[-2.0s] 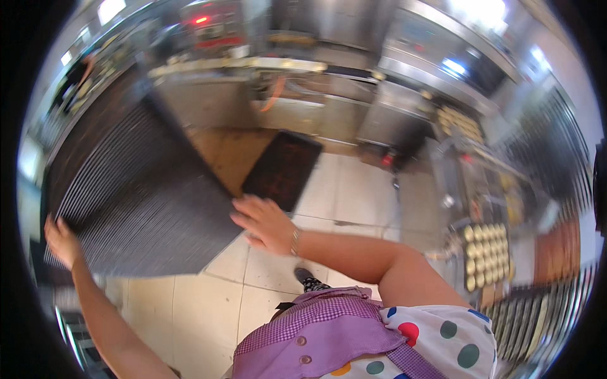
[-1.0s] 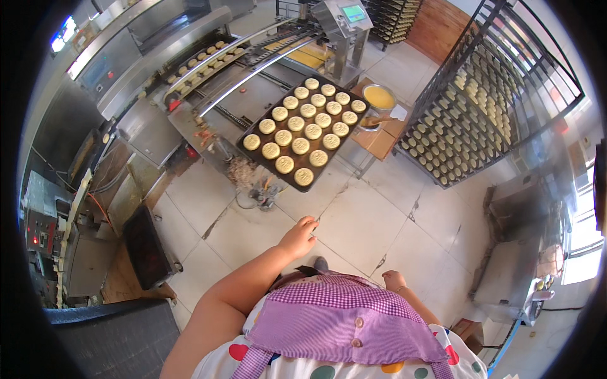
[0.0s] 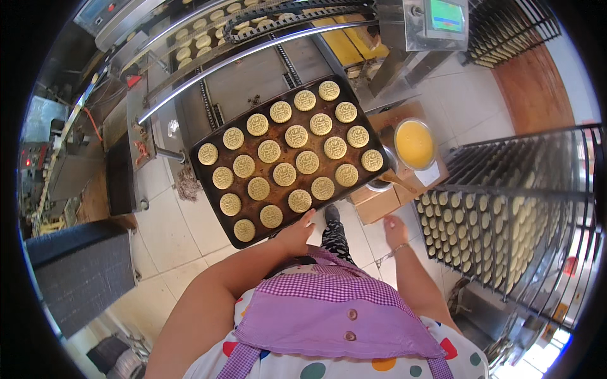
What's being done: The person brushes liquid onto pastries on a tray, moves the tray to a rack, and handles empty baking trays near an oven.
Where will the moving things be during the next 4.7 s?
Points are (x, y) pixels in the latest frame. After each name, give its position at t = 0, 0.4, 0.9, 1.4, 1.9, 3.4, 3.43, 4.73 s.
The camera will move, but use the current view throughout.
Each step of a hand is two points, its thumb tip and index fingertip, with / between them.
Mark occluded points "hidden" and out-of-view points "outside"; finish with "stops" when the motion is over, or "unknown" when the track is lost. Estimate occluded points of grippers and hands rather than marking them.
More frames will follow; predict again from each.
wooden pastry brush: (396, 179) (389, 184) (390, 163) (440, 148) (433, 153) (246, 137) (251, 135) (357, 120)
dark baking tray of mooncakes: (289, 159) (289, 159) (297, 153) (298, 154) (294, 159) (287, 172) stops
left hand: (306, 244)/(313, 225) (313, 247)/(313, 234) (286, 225)/(286, 223) (282, 231)/(278, 232) (283, 231)/(279, 232) (248, 280)/(244, 275) (248, 279)/(245, 275) (264, 276)/(262, 272)
right hand: (386, 221)/(387, 217) (402, 190)/(406, 188) (386, 172)/(387, 161) (432, 152)/(435, 152) (429, 153)/(430, 154) (247, 144)/(250, 130) (248, 143)/(252, 129) (354, 125)/(357, 120)

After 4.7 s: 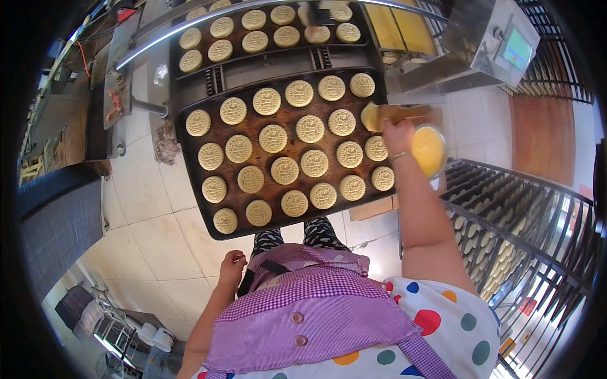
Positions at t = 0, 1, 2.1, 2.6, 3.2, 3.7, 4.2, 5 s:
wooden pastry brush: (395, 115) (440, 168) (311, 165) (268, 174) (270, 210) (366, 195) (415, 174) (188, 132)
left hand: (244, 259)/(242, 253) (286, 255)/(283, 251) (247, 266)/(244, 259) (234, 267)/(232, 261) (230, 266)/(227, 260) (234, 267)/(231, 260) (236, 276)/(232, 269) (236, 285)/(232, 280)
right hand: (387, 118)/(390, 112) (433, 169)/(436, 170) (299, 174)/(310, 152) (254, 183)/(262, 164) (262, 216)/(265, 201) (349, 197)/(353, 189) (402, 178)/(407, 172) (195, 144)/(200, 135)

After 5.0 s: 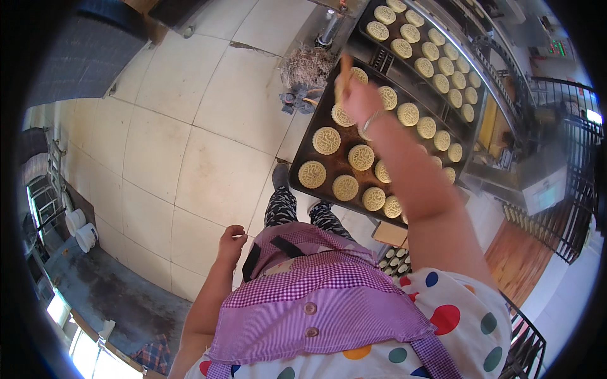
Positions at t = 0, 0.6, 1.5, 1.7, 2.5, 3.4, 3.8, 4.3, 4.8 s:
wooden pastry brush: (343, 78) (383, 105) (421, 225) (453, 164) (343, 198) (432, 231) (425, 177) (400, 87) (400, 87)
dark baking tray of mooncakes: (381, 147) (381, 147) (381, 147) (381, 147) (381, 147) (381, 147) (381, 149) (381, 178) (442, 299)
left hand: (246, 237)/(242, 229) (260, 233)/(256, 223) (309, 232)/(306, 223) (317, 231)/(314, 222) (272, 210)/(271, 201) (252, 136)/(251, 138) (271, 131)/(269, 137) (274, 138)/(278, 138) (411, 303)/(453, 249)
right hand: (343, 92)/(350, 90) (389, 114)/(395, 116) (419, 229)/(417, 222) (462, 171)/(462, 168) (364, 207)/(367, 197) (436, 229)/(436, 227) (425, 230)/(416, 224) (430, 238)/(419, 234) (408, 348)/(401, 334)

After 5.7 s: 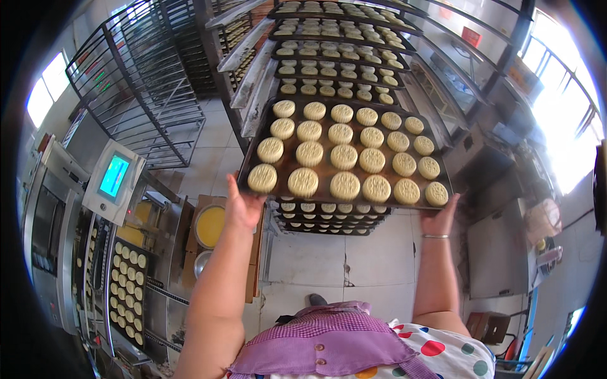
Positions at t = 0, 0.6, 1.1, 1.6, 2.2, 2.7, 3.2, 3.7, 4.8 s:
wooden pastry brush: (200, 257) (200, 257) (200, 257) (196, 249) (187, 243) (198, 204) (188, 226) (122, 268) (118, 271)
dark baking tray of mooncakes: (345, 150) (332, 125) hidden hidden hidden hidden hidden hidden hidden
dark baking tray of mooncakes: (128, 292) (128, 292) (128, 292) (138, 285) (151, 289) (155, 293) (157, 298) (168, 314) (168, 314)
left hand: (229, 175)/(248, 170) (201, 301)/(201, 299) (191, 325)/(195, 325) (195, 339)/(195, 338) (195, 347)/(197, 348) (192, 346)/(195, 346) (191, 343)/(193, 344) (195, 351)/(200, 352) outside
right hand: (458, 193)/(436, 182) (359, 158)/(352, 158) (240, 252)/(244, 240) (229, 242)/(231, 240) (208, 253)/(205, 249) (223, 207)/(228, 203) (218, 229)/(217, 221) (150, 271)/(150, 260) (142, 260)/(145, 254)

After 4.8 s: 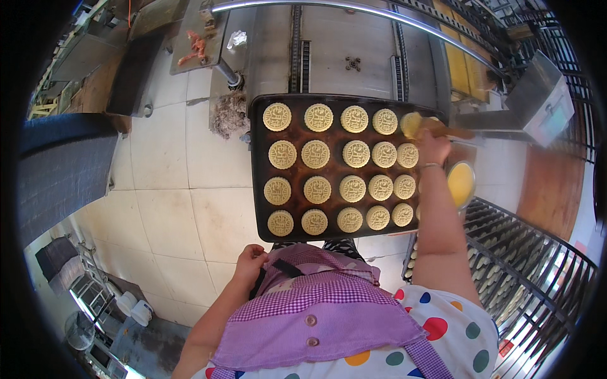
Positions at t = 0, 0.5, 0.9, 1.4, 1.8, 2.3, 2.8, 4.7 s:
wooden pastry brush: (434, 128) (370, 155) (384, 162) (429, 157) (476, 201) (468, 203) (467, 223) (420, 221)
left hand: (266, 254)/(262, 250) (271, 250)/(267, 244) (281, 254)/(277, 248) (308, 259)/(303, 252) (332, 264)/(328, 256) (337, 264)/(332, 256) (313, 270)/(309, 262) (263, 277)/(257, 268)
right hand: (425, 127)/(430, 127) (355, 159)/(361, 150) (369, 166)/(372, 159) (415, 162)/(422, 147) (468, 197)/(473, 193) (462, 198)/(464, 197) (456, 221)/(458, 214) (409, 219)/(412, 215)

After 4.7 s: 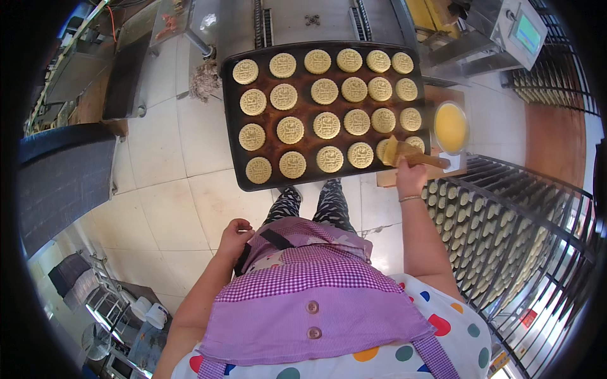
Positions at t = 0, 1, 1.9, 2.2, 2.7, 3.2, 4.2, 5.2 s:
wooden pastry brush: (412, 155) (254, 165) (272, 151) (301, 72) (403, 78) (417, 65) (357, 164) (423, 152)
left hand: (253, 232)/(248, 225) (246, 236)/(240, 229) (251, 248)/(245, 244) (256, 241)/(251, 236) (278, 226)/(271, 219) (293, 219)/(285, 212) (236, 224)/(232, 216) (220, 169)/(224, 168)
right hand: (400, 156)/(404, 155) (257, 178)/(258, 165) (270, 166)/(272, 159) (306, 84)/(307, 79) (396, 86)/(397, 81) (414, 67)/(416, 64) (350, 166)/(355, 166) (437, 156)/(429, 153)

